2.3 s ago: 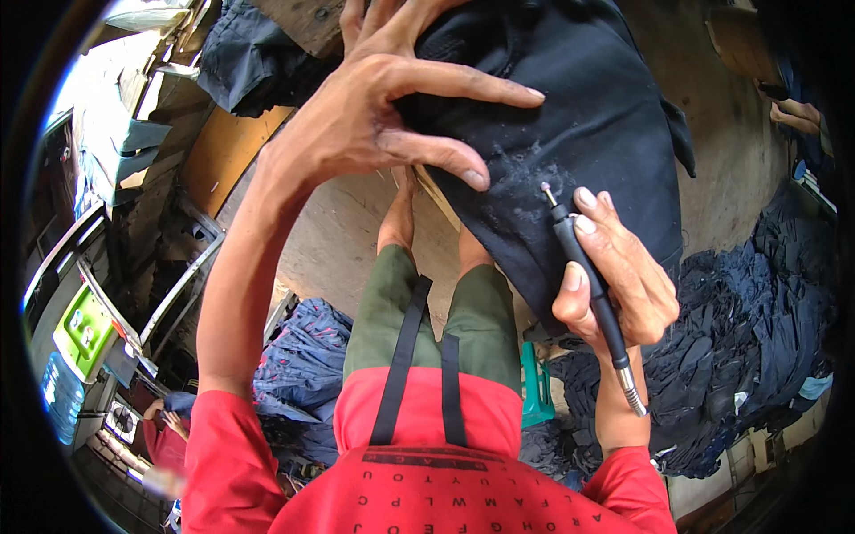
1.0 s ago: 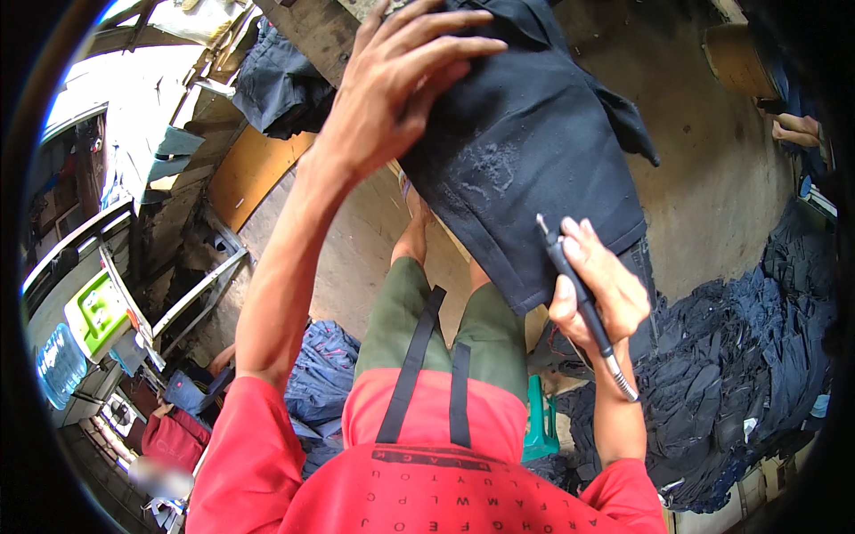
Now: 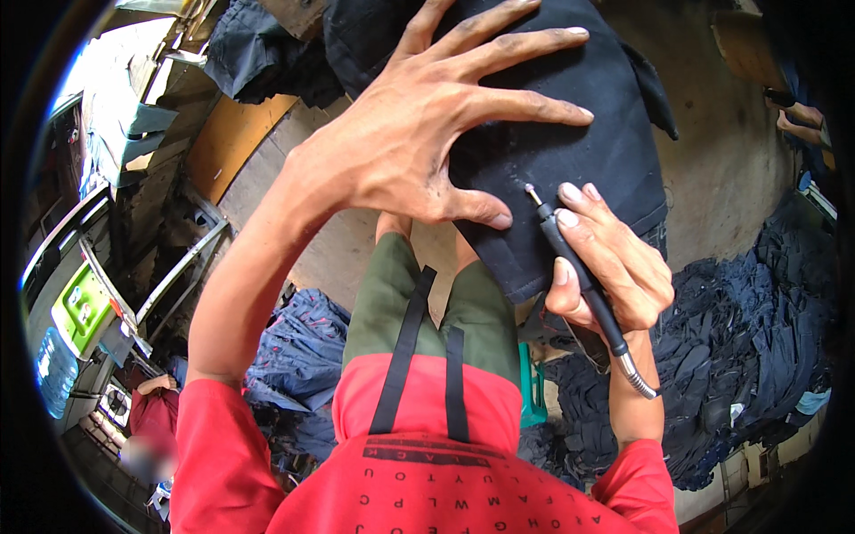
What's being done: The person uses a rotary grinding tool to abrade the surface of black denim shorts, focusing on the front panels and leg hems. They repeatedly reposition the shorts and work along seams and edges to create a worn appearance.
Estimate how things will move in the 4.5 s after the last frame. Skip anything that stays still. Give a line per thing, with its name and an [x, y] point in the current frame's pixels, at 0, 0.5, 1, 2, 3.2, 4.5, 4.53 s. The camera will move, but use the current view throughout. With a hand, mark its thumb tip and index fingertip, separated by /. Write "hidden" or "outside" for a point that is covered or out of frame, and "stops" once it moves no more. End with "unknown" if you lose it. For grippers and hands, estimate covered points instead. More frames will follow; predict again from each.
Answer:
rotary grinding tool with flexible shaft: [580, 274] [593, 282] [606, 291] [583, 276] [577, 294] [652, 265] [651, 268]
black denim shorts with red tag: [541, 127] [546, 129] [551, 132] hidden hidden [497, 89] [495, 91]
right hand: [571, 247]/[564, 215] [584, 255]/[581, 225] [597, 264]/[598, 231] [577, 251]/[581, 209] [570, 267]/[575, 231] [606, 228]/[640, 209] [609, 232]/[639, 213]

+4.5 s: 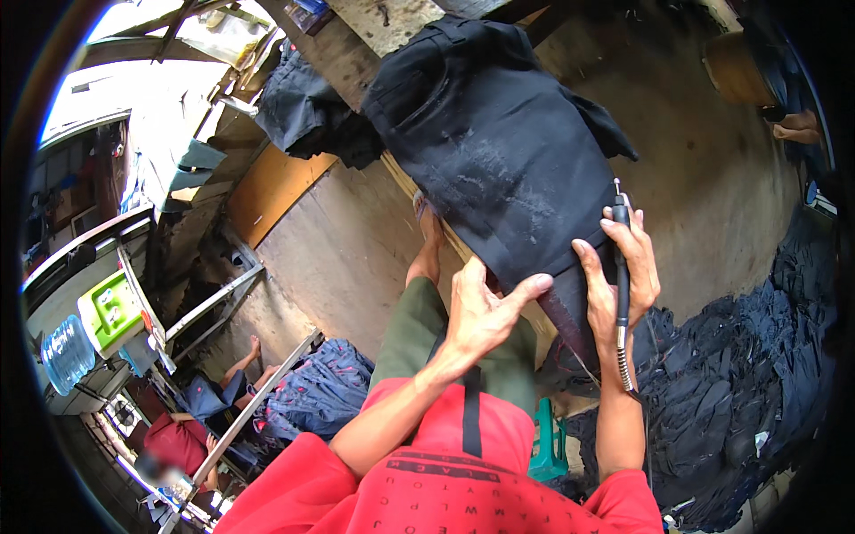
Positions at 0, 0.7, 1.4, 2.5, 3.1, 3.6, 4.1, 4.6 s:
rotary grinding tool with flexible shaft: [623, 267] [570, 331] [572, 328] [589, 320] [580, 322] [586, 318] [600, 313] [586, 319]
left hand: [546, 275]/[522, 242] [523, 272]/[510, 246] [522, 274]/[508, 246] [515, 273]/[506, 251] [502, 265]/[497, 255] [506, 266]/[477, 243] [500, 263]/[475, 242] [510, 250]/[504, 220]
right hand: [586, 244]/[605, 224] [561, 309]/[558, 289] [564, 308]/[561, 288] [586, 300]/[590, 274] [571, 303]/[570, 281] [579, 298]/[582, 275] [596, 294]/[602, 267] [574, 303]/[574, 282]

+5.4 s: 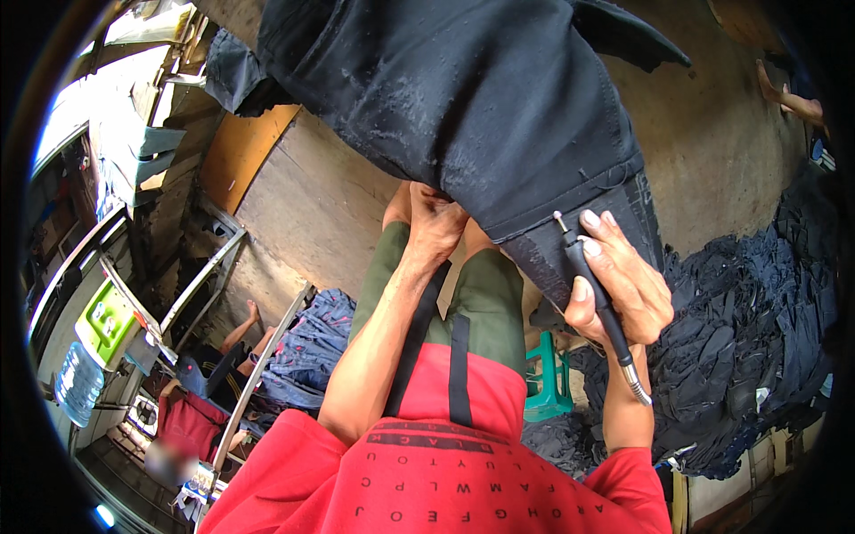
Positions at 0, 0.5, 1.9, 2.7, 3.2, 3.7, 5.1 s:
rotary grinding tool with flexible shaft: [597, 294] [605, 289] [581, 311] [577, 298] [672, 308] [587, 237] [475, 351]
black denim shorts with red tag: [465, 87] [465, 86] [464, 89] [466, 92] [457, 69] [498, 86] [378, 136]
left hand: [480, 192]/[459, 154] [480, 191]/[461, 158] [485, 189]/[480, 170] [486, 188]/[483, 170] [402, 206]/[363, 127] [407, 9]/outside [374, 225]/[374, 187]
right hand: [586, 269]/[589, 238] [598, 264]/[605, 231] [576, 284]/[579, 255] [569, 276]/[569, 246] [688, 279]/[678, 238] [554, 188]/[624, 197] [461, 327]/[494, 323]

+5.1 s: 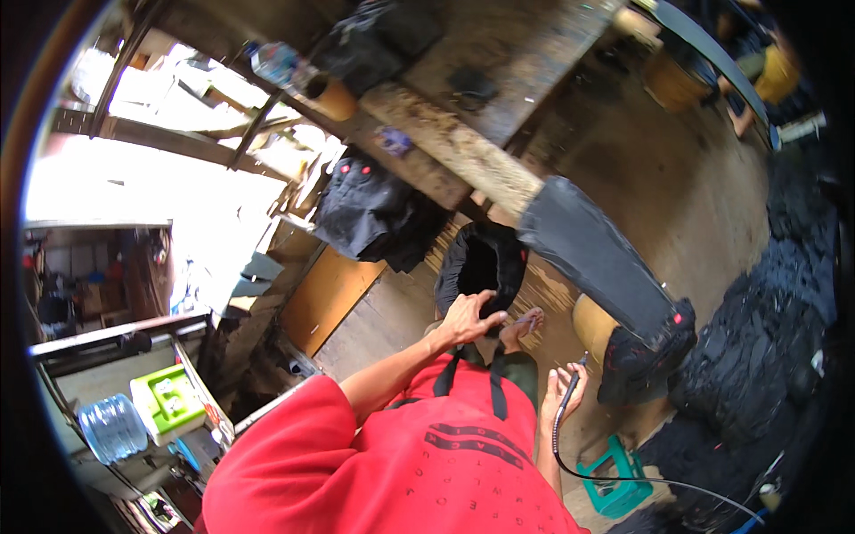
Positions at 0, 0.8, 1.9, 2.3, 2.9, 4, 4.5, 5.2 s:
rotary grinding tool with flexible shaft: [569, 390] [539, 381] [647, 383] [652, 396] [635, 374] [622, 268] [597, 258] [579, 249]
black denim shorts with red tag: [481, 271] [358, 204] [374, 226] stops
black denim shorts with red tag: [649, 355] [649, 355] [658, 344] [694, 354] [665, 319] [578, 252] [570, 230] [568, 212]
left hand: [498, 313]/[493, 294] [309, 200]/[294, 184] [768, 422]/[764, 420] [687, 357]/[713, 328] [653, 286]/[669, 298] [573, 241]/[574, 200] [559, 238]/[556, 190] [554, 234]/[549, 186]
right hand: [556, 375]/[577, 366] [525, 358]/[541, 348] [651, 364]/[659, 371] [661, 380]/[666, 381] [636, 349]/[648, 353] [603, 251]/[614, 240] [591, 248]/[596, 230] [575, 247]/[574, 227]

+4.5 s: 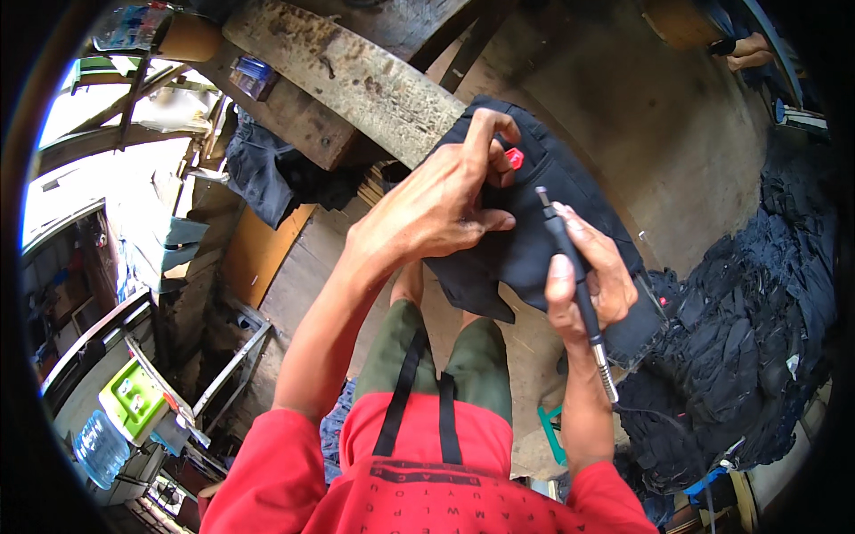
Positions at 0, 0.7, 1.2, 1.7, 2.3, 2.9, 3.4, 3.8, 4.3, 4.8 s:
rotary grinding tool with flexible shaft: [573, 274] [542, 261] [542, 260] [546, 260] [551, 258] [554, 255] [554, 253] [561, 253] [565, 248] [570, 240]
black denim shorts with red tag: [528, 220] [528, 187] [531, 189] [534, 189] [540, 185] [542, 181] [542, 178] [544, 175] [552, 171] [552, 165]
left hand: [508, 223]/[509, 136] [499, 215]/[495, 129] [498, 215]/[491, 129] [503, 215]/[491, 128] [504, 219]/[487, 127] [508, 219]/[483, 123] [506, 220]/[480, 122] [505, 223]/[479, 124] [506, 225]/[479, 126] [506, 226]/[486, 126]
right hand: [563, 252]/[578, 221] [534, 250]/[537, 216] [534, 250]/[537, 216] [538, 250]/[543, 219] [542, 250]/[550, 215] [550, 250]/[557, 213] [552, 248]/[560, 211] [552, 244]/[560, 211] [556, 237]/[565, 207] [561, 234]/[573, 200]

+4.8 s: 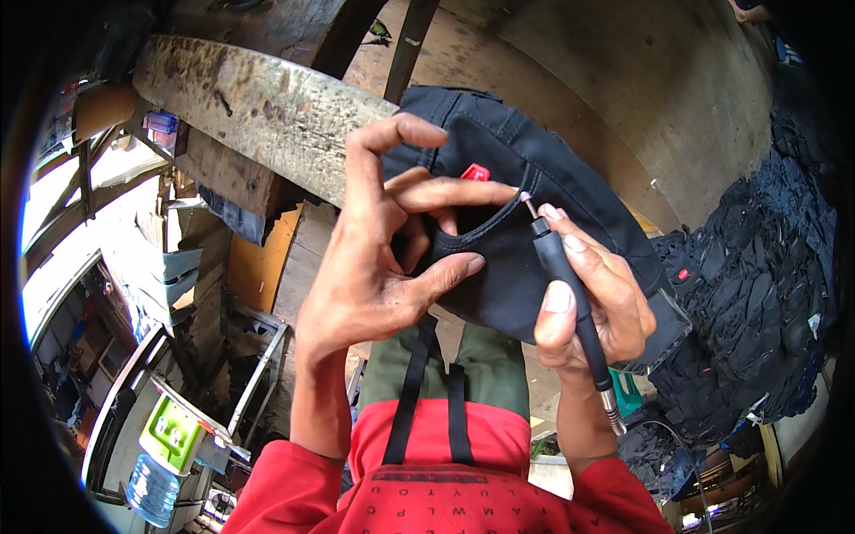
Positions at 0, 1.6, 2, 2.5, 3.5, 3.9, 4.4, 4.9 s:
rotary grinding tool with flexible shaft: [570, 291] [554, 318] [540, 317] [556, 308] [669, 335] [623, 272] [632, 256] [627, 261]
black denim shorts with red tag: [532, 216] [523, 221] [522, 215] [524, 216] [525, 243] [502, 237] [498, 210] [490, 205]
left hand: [483, 264]/[429, 136] [479, 266]/[428, 130] [478, 258]/[426, 122] [478, 261]/[422, 123] [394, 213]/[294, 140] [387, 167]/[358, 157] [461, 216]/[513, 180] [510, 178]/[561, 161]
right hand: [558, 280]/[574, 229] [545, 306]/[551, 262] [534, 307]/[539, 258] [547, 296]/[557, 249] [675, 322]/[679, 278] [605, 230]/[633, 213] [606, 208]/[640, 207] [594, 195]/[628, 199]

